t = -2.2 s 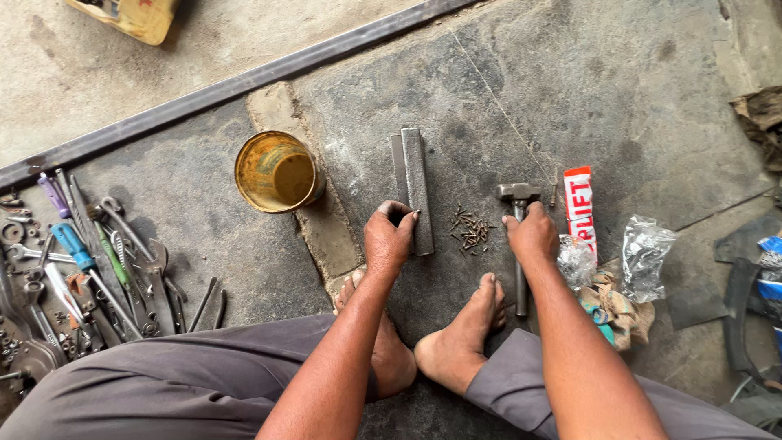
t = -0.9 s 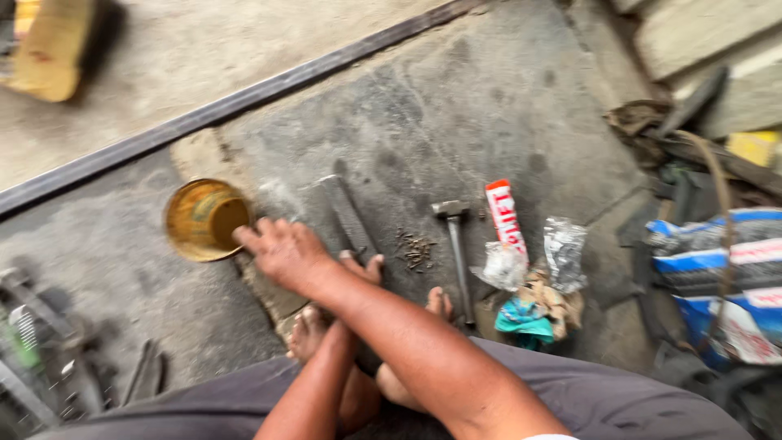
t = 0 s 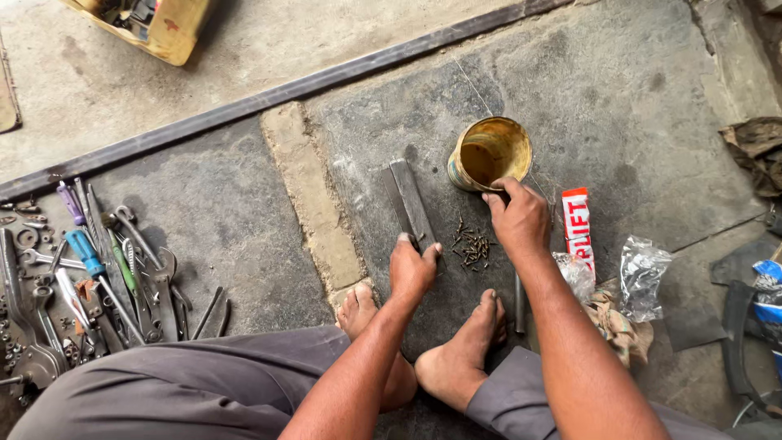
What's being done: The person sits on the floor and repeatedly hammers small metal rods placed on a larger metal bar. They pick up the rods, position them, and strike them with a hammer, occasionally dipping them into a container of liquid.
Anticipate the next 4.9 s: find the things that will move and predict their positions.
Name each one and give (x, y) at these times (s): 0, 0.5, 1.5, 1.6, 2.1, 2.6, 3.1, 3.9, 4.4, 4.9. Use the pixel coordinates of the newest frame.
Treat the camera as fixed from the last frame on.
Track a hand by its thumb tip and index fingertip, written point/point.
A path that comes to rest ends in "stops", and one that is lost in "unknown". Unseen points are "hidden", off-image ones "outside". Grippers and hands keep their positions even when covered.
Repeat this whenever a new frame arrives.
steel hammer: (519, 284) (519, 284) (499, 264) (475, 271) (434, 264) (441, 266) (427, 267) (432, 265) (451, 255) (438, 255)
left hand: (436, 242)/(411, 244) (417, 227)/(402, 228) (385, 208)/(390, 209) (384, 210)/(399, 215) (385, 208)/(407, 219) (394, 214)/(410, 221) (398, 221)/(410, 222) stops
right hand: (483, 192)/(494, 184) (424, 258)/(439, 229) (496, 266)/(509, 260) (473, 271)/(487, 262) (440, 265)/(453, 246) (443, 266)/(460, 253) (437, 266)/(453, 249) (435, 272)/(453, 256) (448, 262)/(464, 252) (440, 262)/(455, 258)

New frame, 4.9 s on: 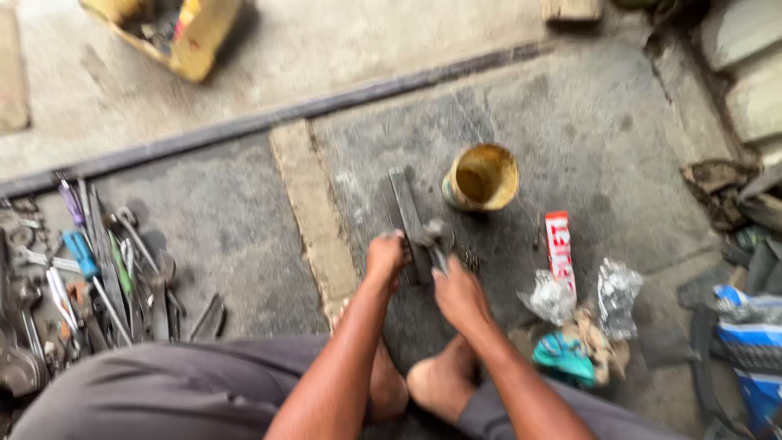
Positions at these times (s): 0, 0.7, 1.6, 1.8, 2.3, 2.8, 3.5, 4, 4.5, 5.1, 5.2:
steel hammer: (439, 254) (509, 284) (430, 249) (443, 250) (533, 290) (526, 289) stops
left hand: (402, 226)/(409, 229) (411, 231)/(406, 238) (400, 231)/(406, 221) (408, 232)/(406, 219) (412, 231)/(408, 230) (387, 228)/(384, 227) (390, 230)/(389, 230) (391, 231)/(390, 231) (397, 223)/(399, 228) (435, 243)/(432, 254) (415, 227)/(415, 235)
right hand: (437, 266)/(451, 264) (499, 278)/(504, 290) (443, 264)/(447, 243) (440, 259)/(455, 247) (523, 281)/(529, 284) (401, 217)/(420, 208) (421, 225)/(421, 224) (435, 224)/(436, 220) (479, 185)/(479, 176) (451, 257)/(453, 258) (450, 274)/(458, 274)

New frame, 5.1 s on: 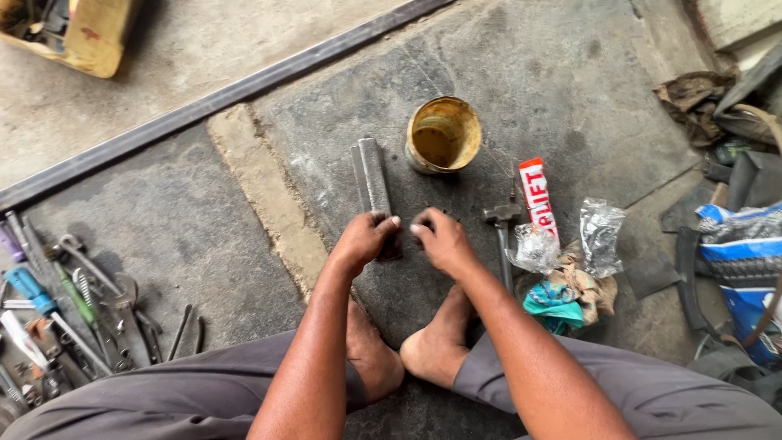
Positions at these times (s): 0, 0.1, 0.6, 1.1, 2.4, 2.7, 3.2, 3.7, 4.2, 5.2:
steel hammer: (505, 248) (505, 248) (505, 248) (505, 248) (510, 240) (511, 240) (510, 241) (508, 241) (506, 242) (481, 233)
left hand: (397, 217)/(397, 229) (374, 204)/(377, 212) (389, 219)/(372, 216) (385, 208)/(370, 217) (377, 216)/(377, 219) stops
right hand: (417, 228)/(420, 228) (420, 244)/(430, 243) (455, 220)/(459, 212) (437, 220)/(442, 214) (499, 249)/(518, 245) (510, 250)/(521, 244) (481, 202)/(474, 179) (476, 174)/(481, 168) (499, 129)/(502, 132) (469, 221)/(482, 214)

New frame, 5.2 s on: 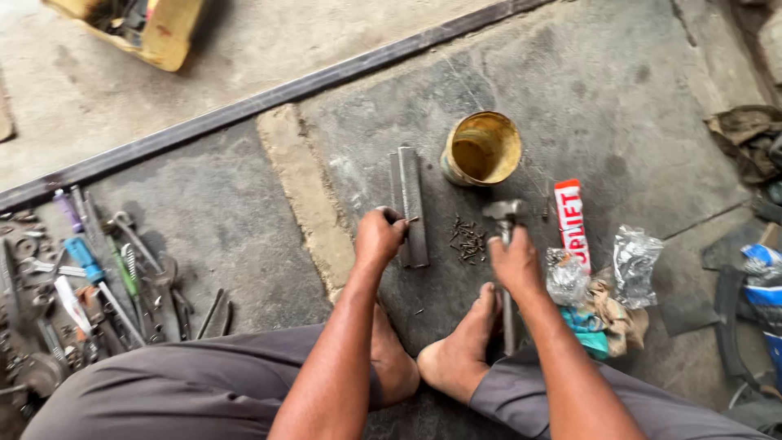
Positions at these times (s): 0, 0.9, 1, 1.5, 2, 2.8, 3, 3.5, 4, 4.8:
steel hammer: (507, 251) (452, 215) (441, 235) (462, 210) (452, 199) (454, 219) (431, 241) (542, 256) stops
left hand: (403, 221)/(400, 224) (408, 220)/(398, 219) (407, 222)/(399, 221) (404, 220)/(402, 219) (406, 221)/(402, 221) (407, 223)/(405, 221) (409, 226)/(402, 224) (410, 223)/(407, 220) (389, 213)/(387, 214) (398, 216)/(391, 217)
right hand: (495, 237)/(508, 231) (442, 234)/(454, 223) (433, 240)/(445, 225) (448, 229)/(463, 212) (446, 226)/(461, 212) (443, 237)/(455, 221) (435, 250)/(449, 230) (526, 245)/(531, 252) (421, 223)/(411, 206) (485, 156)/(491, 149)

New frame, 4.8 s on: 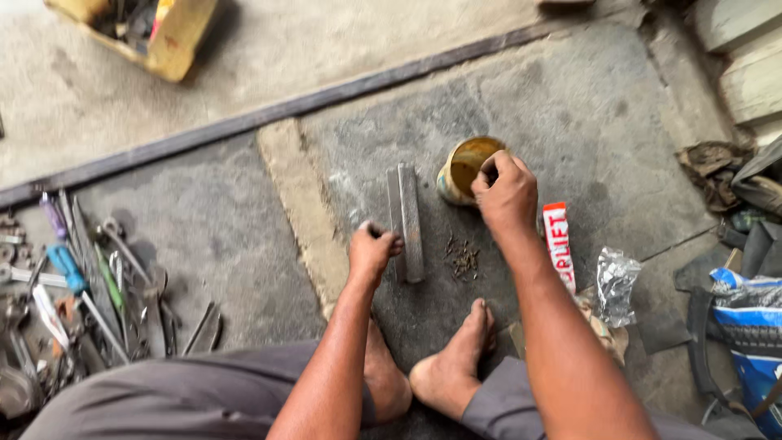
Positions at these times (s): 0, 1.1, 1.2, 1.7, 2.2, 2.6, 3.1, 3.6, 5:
steel hammer: (532, 278) (532, 278) (532, 278) (532, 278) (532, 278) (532, 278) (532, 278) (543, 275) (440, 240)
left hand: (392, 233)/(386, 234) (384, 231)/(378, 234) (383, 232)/(376, 234) (379, 290)/(374, 292) (390, 236)/(391, 238) (421, 239)/(422, 236) (420, 238)/(421, 239) (408, 238)/(406, 238) (400, 239)/(398, 244)
right hand: (480, 178)/(486, 172) (435, 207)/(440, 212) (460, 177)/(467, 181) (470, 220)/(474, 215) (462, 281)/(466, 271) (468, 269)/(474, 266) (454, 246)/(456, 245) (524, 275)/(547, 266) (438, 253)/(449, 236)

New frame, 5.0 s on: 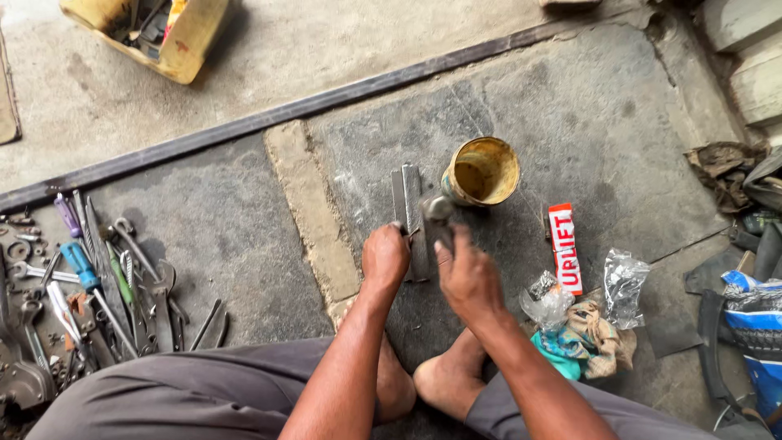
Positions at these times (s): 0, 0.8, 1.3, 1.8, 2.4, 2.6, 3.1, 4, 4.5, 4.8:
steel hammer: (442, 231) (467, 234) (450, 246) (432, 247) (468, 244) (450, 223) (473, 253) (522, 261) (522, 261) hidden
right hand: (442, 245)/(452, 229) (447, 247)/(462, 232) (440, 253)/(451, 252) (432, 257)/(448, 237) (461, 251)/(475, 241) (440, 248)/(453, 228) (459, 252)/(470, 254) (412, 221)/(417, 211) (444, 197)/(445, 195) (475, 167)/(480, 161)

